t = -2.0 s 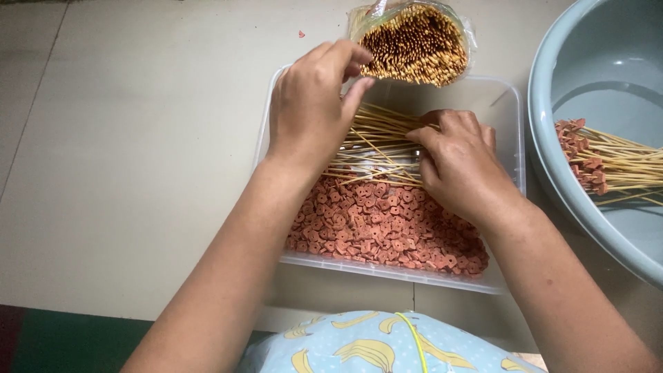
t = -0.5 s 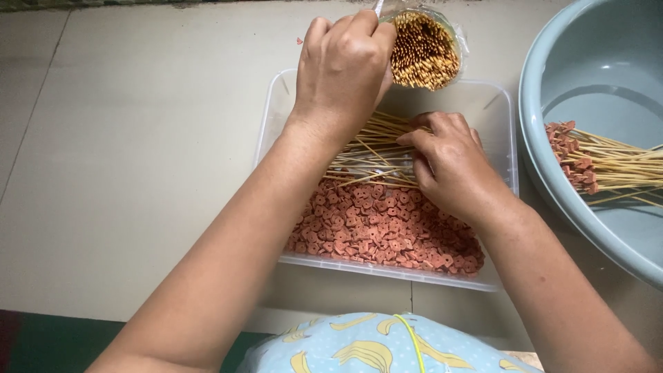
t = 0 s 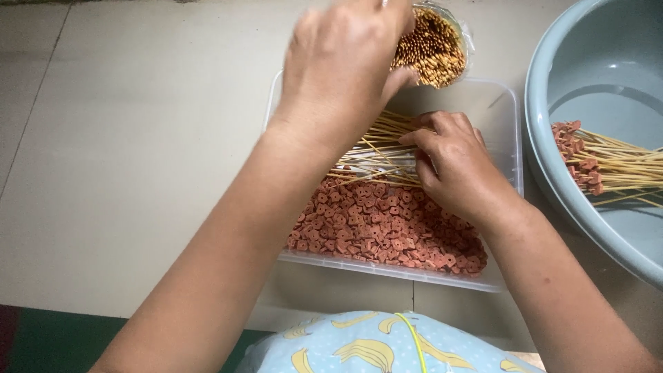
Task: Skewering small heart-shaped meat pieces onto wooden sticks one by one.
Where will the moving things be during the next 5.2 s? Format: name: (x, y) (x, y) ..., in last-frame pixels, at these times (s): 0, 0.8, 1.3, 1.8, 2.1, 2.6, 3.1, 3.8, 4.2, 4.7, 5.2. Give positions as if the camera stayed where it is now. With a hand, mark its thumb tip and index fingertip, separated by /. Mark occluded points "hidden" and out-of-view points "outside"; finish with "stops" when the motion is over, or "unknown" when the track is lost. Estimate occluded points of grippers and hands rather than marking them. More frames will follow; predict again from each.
wooden skewer: hidden hidden (403, 102) (395, 122) stops
left hand: (402, 65)/(393, 15) (468, 26)/(459, 23) (381, 73)/(372, 102) (421, 261)/(397, 219) (388, 265)/(377, 254) (386, 229)/(391, 234) (379, 235)/(399, 220) (370, 233)/(397, 219) (386, 230)/(414, 217) (338, 86)/(333, 67) (337, 88)/(329, 69)
right hand: (428, 163)/(408, 144) (427, 125)/(420, 88) (428, 129)/(413, 113) (420, 145)/(403, 122) (416, 148)/(400, 123) (417, 146)/(401, 122) (417, 148)/(401, 124) (414, 147)/(400, 124) (412, 142)/(401, 122) (422, 149)/(396, 111) (419, 150)/(392, 120)

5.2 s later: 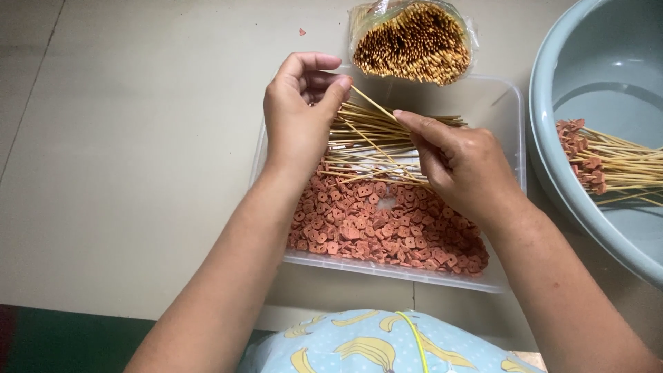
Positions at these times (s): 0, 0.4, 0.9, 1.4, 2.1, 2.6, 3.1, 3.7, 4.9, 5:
wooden skewer: (397, 119) (396, 124) (395, 123) (392, 134) (392, 125) hidden hidden hidden hidden hidden
left hand: (342, 85)/(335, 66) (341, 99)/(346, 80) (352, 101)/(357, 87) (367, 119)/(358, 125) (333, 111)/(340, 106) (363, 71)/(358, 31) (389, 68)/(386, 47) (395, 61)/(391, 73) (411, 4)/(411, 22) (403, 16)/(417, 49)
right hand: (424, 148)/(397, 117) (423, 149)/(398, 120) (428, 152)/(399, 121) (417, 156)/(395, 127) (418, 151)/(403, 123) (415, 155)/(399, 132) (414, 155)/(399, 132) (416, 158)/(399, 136) (417, 150)/(399, 126) (416, 143)/(400, 123)

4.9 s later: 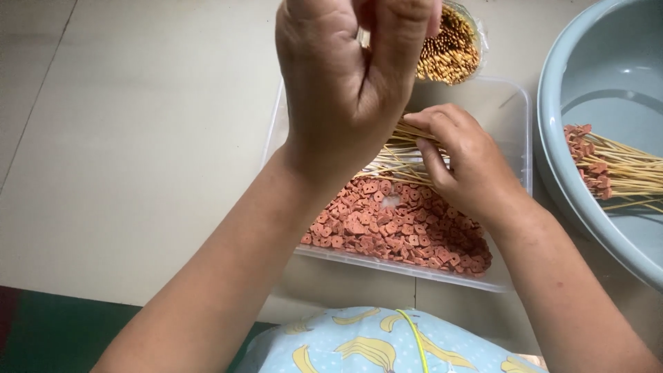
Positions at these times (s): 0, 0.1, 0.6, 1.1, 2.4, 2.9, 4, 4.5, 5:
left hand: outside/(429, 8) (420, 1)/(432, 38) (374, 65)/(375, 52) (412, 245)/(394, 220) (382, 226)/(404, 222) (387, 239)/(413, 231) (348, 79)/(334, 57) (355, 90)/(358, 80) (364, 102)/(367, 84)

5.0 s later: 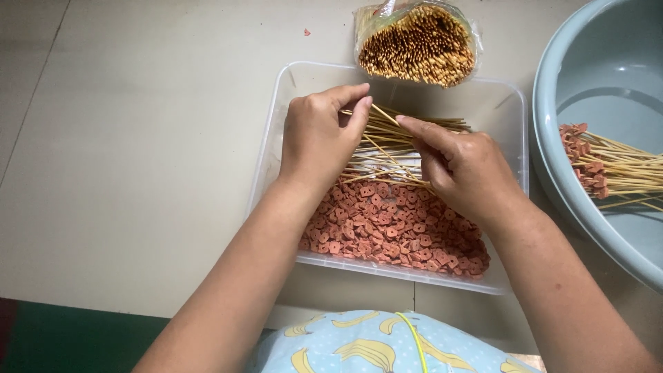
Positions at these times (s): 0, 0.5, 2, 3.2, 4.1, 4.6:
wooden skewer: hidden hidden hidden (421, 73) (402, 99) (402, 105)
left hand: (361, 105)/(363, 87) (326, 87)/(325, 72) (400, 81)/(390, 59) outside (401, 222)/(382, 206) (383, 235)/(380, 230)
right hand: (427, 155)/(400, 121) (440, 143)/(429, 132) (426, 153)/(417, 136) (425, 131)/(427, 80) (425, 133)/(412, 115) (423, 136)/(410, 119)

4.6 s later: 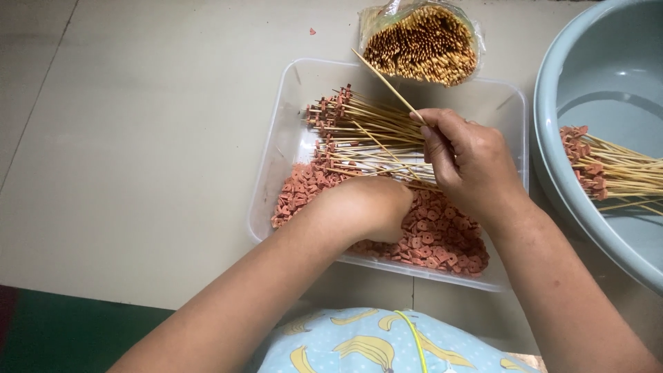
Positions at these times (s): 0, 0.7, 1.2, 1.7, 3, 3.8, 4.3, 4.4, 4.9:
small heart-shaped meat piece: hidden hidden hidden hidden hidden (350, 60) (356, 65) (355, 68) (351, 80)
left hand: (384, 234)/(381, 229) (393, 231)/(400, 227) (389, 231)/(411, 224) (390, 239)/(417, 225) (352, 69)/(341, 50) (346, 66)/(334, 40) (354, 68)/(355, 54) (356, 68)/(356, 55) (353, 70)/(352, 60)
right hand: (427, 135)/(415, 117) (429, 138)/(416, 119) (428, 140)/(416, 119) (429, 140)/(417, 122) (433, 144)/(404, 100) (432, 149)/(402, 110) (433, 145)/(404, 104) (433, 144)/(404, 104) (427, 140)/(409, 109)

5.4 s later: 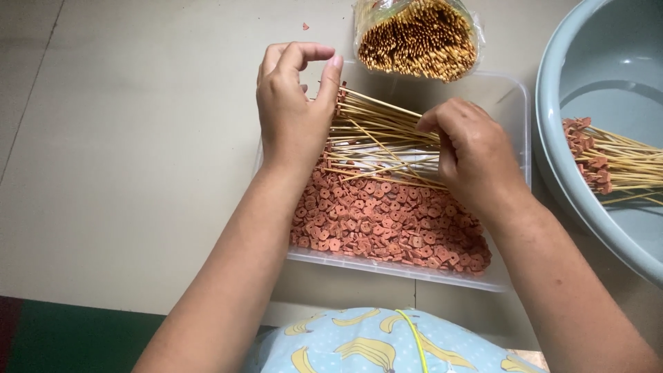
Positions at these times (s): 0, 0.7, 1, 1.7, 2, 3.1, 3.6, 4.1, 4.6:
wooden skewer: hidden hidden hidden hidden hidden (416, 92) (413, 105) (399, 115) (400, 125)
left hand: (335, 61)/(332, 59) (376, 90)/(388, 65) (379, 88)/(390, 63) (383, 54)/(387, 63) (385, 43)/(391, 42) (361, 41)/(365, 37) (363, 72)/(353, 47) (341, 73)/(334, 77) (337, 89)/(336, 85)
right hand: (443, 131)/(426, 131) (443, 151)/(424, 133) (437, 161)/(427, 129) (428, 155)/(417, 132) (427, 154)/(415, 134) (438, 129)/(418, 108) (434, 139)/(415, 125) (429, 148)/(409, 132) (431, 154)/(417, 151)

